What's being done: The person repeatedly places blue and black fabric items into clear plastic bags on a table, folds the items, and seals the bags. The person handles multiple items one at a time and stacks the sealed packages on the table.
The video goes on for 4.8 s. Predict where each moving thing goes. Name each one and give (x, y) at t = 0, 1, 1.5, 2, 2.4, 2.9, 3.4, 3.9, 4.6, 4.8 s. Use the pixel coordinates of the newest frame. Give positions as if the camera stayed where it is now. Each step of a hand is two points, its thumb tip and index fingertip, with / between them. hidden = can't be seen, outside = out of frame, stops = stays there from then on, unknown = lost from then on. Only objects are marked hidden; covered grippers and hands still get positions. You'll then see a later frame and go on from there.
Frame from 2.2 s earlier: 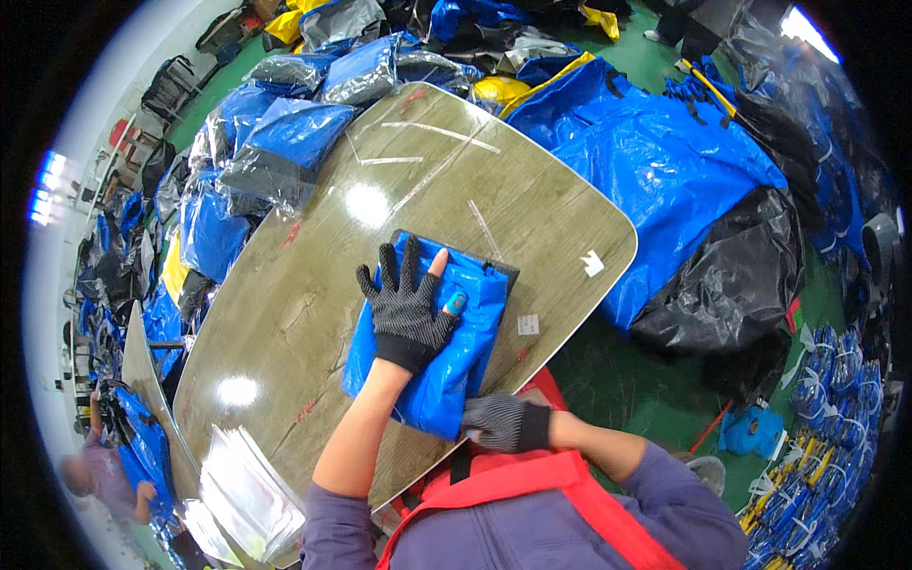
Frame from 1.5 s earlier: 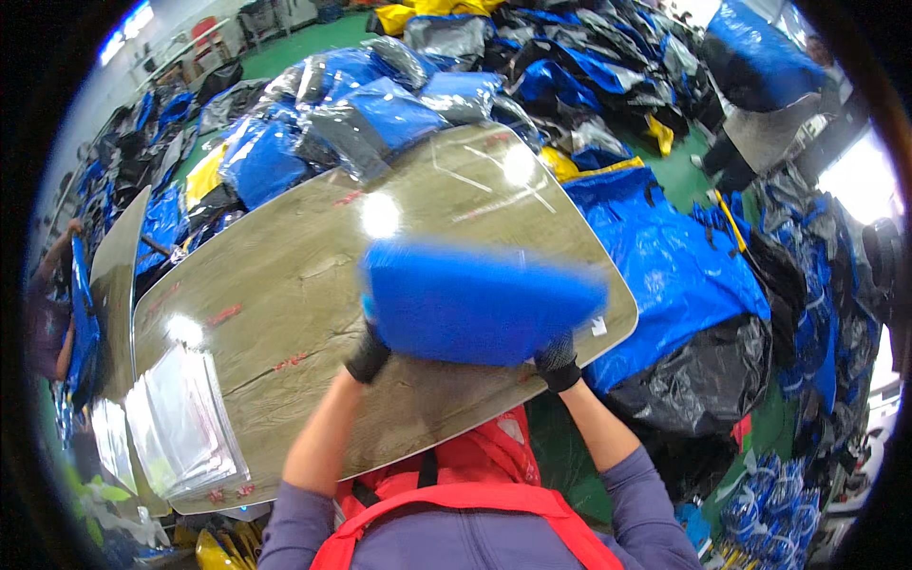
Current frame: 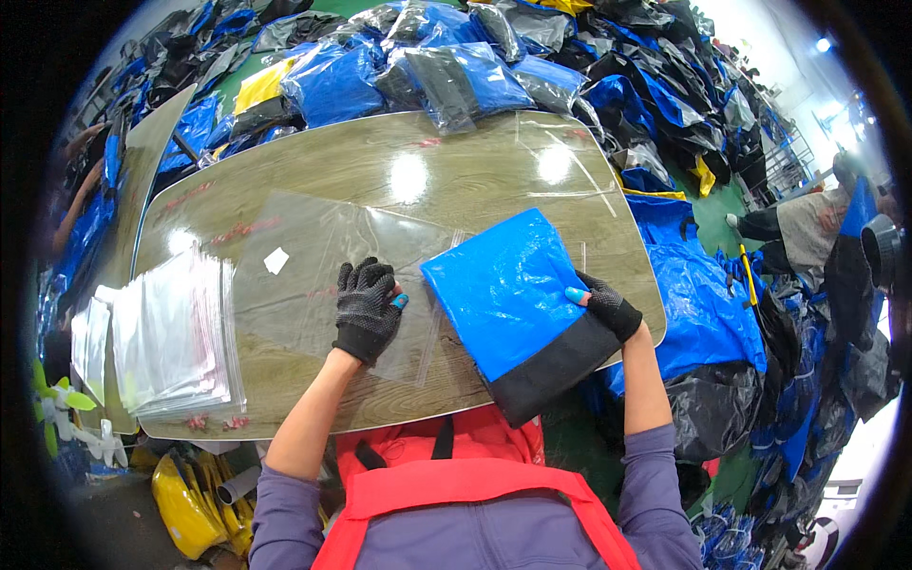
folded blue and black fabric bag: (522, 313) (394, 384) (417, 374) (413, 383) (428, 371) (443, 383) (441, 382) (460, 382) (449, 383) (433, 375)
clear plastic bag with white label: (349, 285) (348, 241) (375, 232) (407, 257) (431, 264) (456, 277) (461, 275) (476, 295) (453, 314) (437, 312)
spare clear plastic bag with white label: (349, 285) (342, 231) (370, 218) (398, 230) (435, 232) (478, 259) (511, 253) stops
left hand: (405, 300)/(395, 287) (367, 324)/(362, 312) (340, 316)/(318, 293) (350, 347)/(343, 328) (361, 367)/(339, 315) (370, 380)/(378, 352) (380, 343)/(367, 327) (392, 324)/(383, 300) (406, 404)/(389, 362) (410, 446)/(389, 395)
right hand: (564, 292)/(556, 273) (438, 278)/(436, 283) (449, 294)/(456, 290) (501, 324)/(477, 329) (478, 401)/(483, 357) (502, 394)/(499, 374) (493, 399)/(490, 397) (519, 339)/(524, 314) (501, 446)/(495, 404) (491, 435)/(498, 379)

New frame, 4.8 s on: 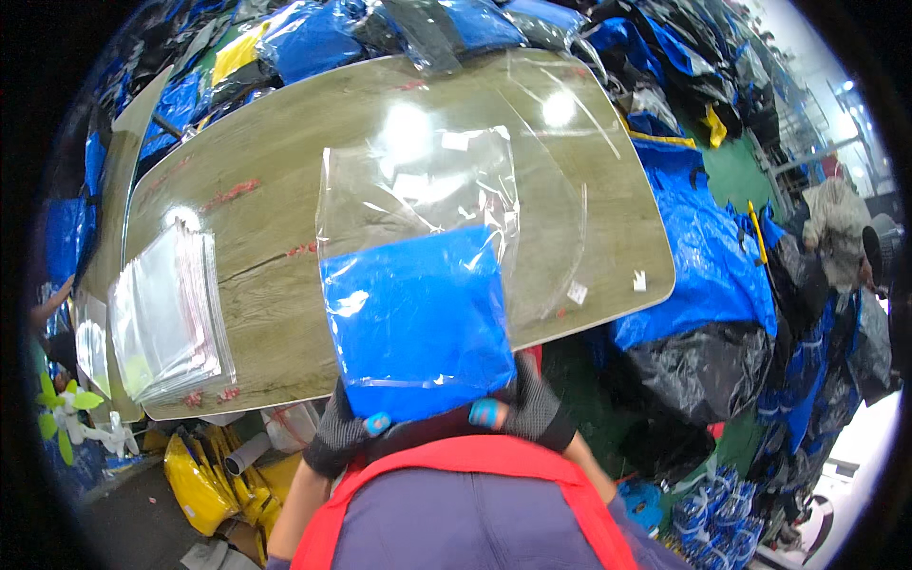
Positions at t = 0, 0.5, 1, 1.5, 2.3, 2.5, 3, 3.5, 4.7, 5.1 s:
folded blue and black fabric bag: (419, 331) (444, 330) (438, 339) (433, 348) (437, 341) (415, 341) (431, 344) (469, 363) (429, 339) (479, 241)
clear plastic bag with white label: (418, 264) (446, 270) (433, 271) (435, 288) (439, 308) (417, 315) (429, 336) (469, 363) (431, 315) (478, 224)
left hand: (396, 410)/(376, 354) (378, 370)/(365, 343) (353, 395)/(353, 379) (384, 437)/(375, 362) (360, 338)/(358, 310) (352, 324)/(351, 298) (376, 350)/(375, 319) (382, 361)/(405, 327) (358, 195)/(361, 206) (439, 65)/(428, 54)
right hand: (481, 397)/(490, 333) (490, 394)/(494, 359) (485, 412)/(496, 372) (478, 402)/(473, 328) (498, 351)/(488, 310) (472, 382)/(468, 329) (480, 358)/(489, 306) (552, 229)/(516, 203) (509, 245)/(507, 248) (474, 119)/(472, 114)

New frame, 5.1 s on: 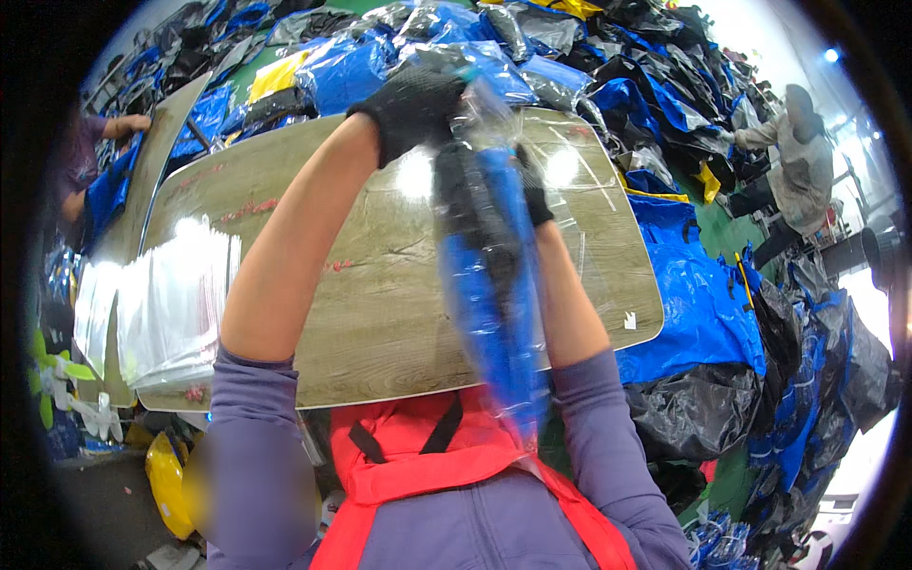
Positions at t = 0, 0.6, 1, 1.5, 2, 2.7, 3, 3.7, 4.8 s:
folded blue and black fabric bag: (492, 271) (454, 315) (454, 319) (440, 350) (446, 336) (442, 329) (441, 341) (459, 327) (652, 77)
clear plastic bag with white label: (492, 256) (453, 300) (454, 306) (440, 333) (448, 315) (443, 315) (441, 332) (459, 327) (652, 77)
large blue and black fabric bag: (695, 342) (695, 342) (695, 342) (695, 342) (695, 342) (695, 342) (695, 342) (695, 342) (717, 336)
left hand: (473, 118)/(464, 107) (347, 237)/(338, 241) (354, 228)/(348, 211) (377, 240)/(395, 249) (374, 216)/(392, 227) (366, 224)/(380, 230) (359, 216)/(376, 225) (372, 331)/(375, 306) (323, 236)/(317, 199)
right hand: (494, 167)/(492, 163) (554, 246)/(491, 220) (496, 264)/(502, 243) (484, 250)/(479, 246) (509, 178)/(514, 160) (580, 151)/(576, 161) (516, 223)/(496, 227) (541, 282)/(544, 261) (736, 301)/(735, 295)

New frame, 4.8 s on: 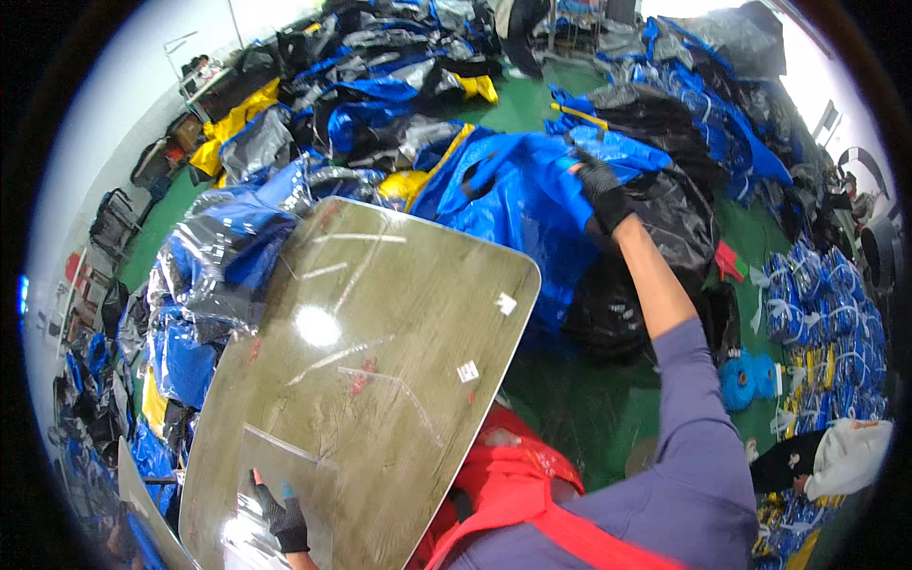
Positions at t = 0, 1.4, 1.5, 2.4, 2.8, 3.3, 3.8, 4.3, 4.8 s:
large blue and black fabric bag: (577, 228) (303, 393) (306, 402) (317, 412) (331, 378) (317, 373) (325, 371) (342, 384) (299, 396)
left hand: (282, 488)/(254, 471) (272, 537)/(250, 536) (283, 539)/(243, 526) (425, 397)/(402, 362) (495, 414)/(486, 361) (411, 376)/(375, 343) (547, 478)/(552, 445) (290, 503)/(275, 496) (483, 480)/(462, 436)
right hand: (567, 170)/(562, 164) (459, 226)/(476, 212) (446, 254)/(478, 224) (538, 276)/(541, 260) (400, 283)/(426, 276) (472, 242)/(479, 244) (403, 287)/(400, 242) (390, 254)/(403, 212) (343, 268)/(378, 226)

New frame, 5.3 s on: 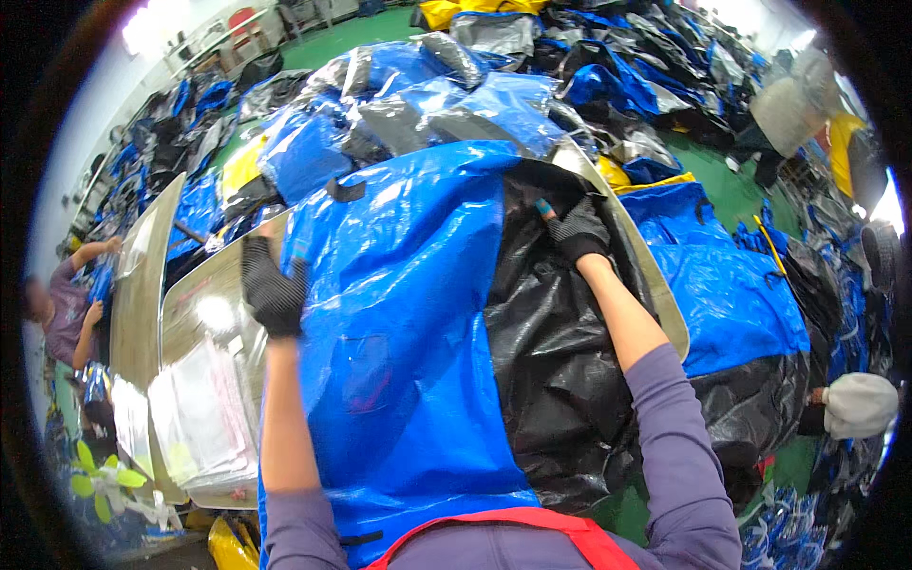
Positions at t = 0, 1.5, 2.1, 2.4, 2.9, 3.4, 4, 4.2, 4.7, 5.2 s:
large blue and black fabric bag: (456, 349) (456, 346) (464, 389) (462, 381) (471, 382) (445, 334) (464, 339) (456, 330) (416, 328) (414, 356)
left hand: (314, 237)/(274, 216) (480, 316)/(490, 265) (319, 314)/(316, 283) (349, 315)/(345, 284) (478, 336)/(486, 292) (520, 321)/(532, 277) (516, 299)/(524, 241) (550, 367)/(564, 306) (268, 472)/(271, 434) (236, 458)/(209, 429)
right hand: (541, 206)/(587, 190) (499, 211)/(486, 182) (502, 292)/(508, 267) (527, 333)/(531, 276) (653, 360)/(692, 330) (646, 310)/(654, 271) (588, 440)/(583, 391) (563, 369)/(565, 352) (533, 292)/(549, 289) (530, 303)/(563, 296)

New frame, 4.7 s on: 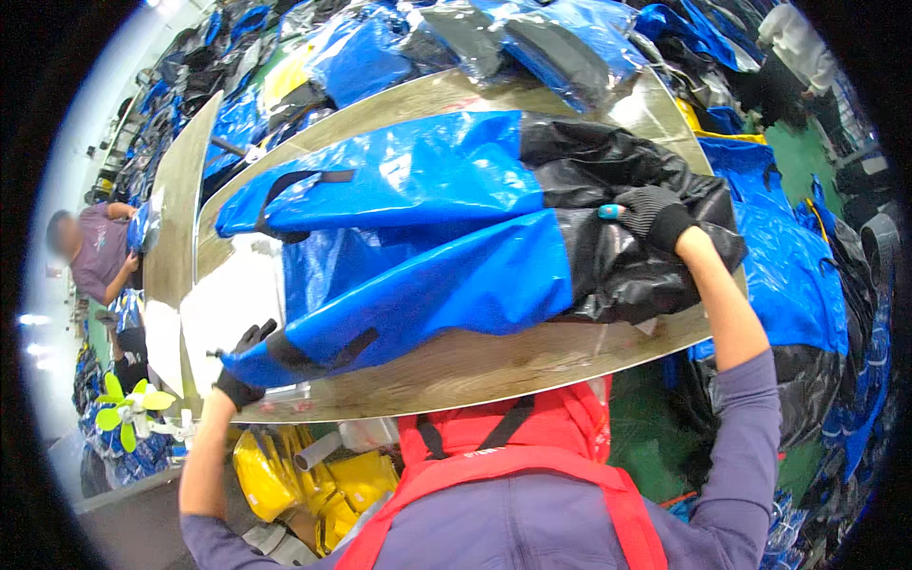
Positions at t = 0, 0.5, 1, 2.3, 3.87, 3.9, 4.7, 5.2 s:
large blue and black fabric bag: (477, 235) (471, 265) (498, 263) (527, 271) (564, 272) (565, 272) (502, 277) (466, 265)
left hand: (301, 385)/(308, 343) (268, 369)/(242, 341) (329, 293)/(325, 282) (539, 328)/(572, 297) (575, 316)/(579, 242) (577, 314)/(579, 240) (636, 324)/(648, 289) (536, 278)/(537, 220)
right hand: (604, 214)/(619, 215) (600, 226)/(633, 225) (601, 232)/(625, 223) (594, 209)/(611, 202) (695, 235)/(694, 209) (696, 233)/(694, 209) (604, 280)/(659, 213) (570, 257)/(583, 188)

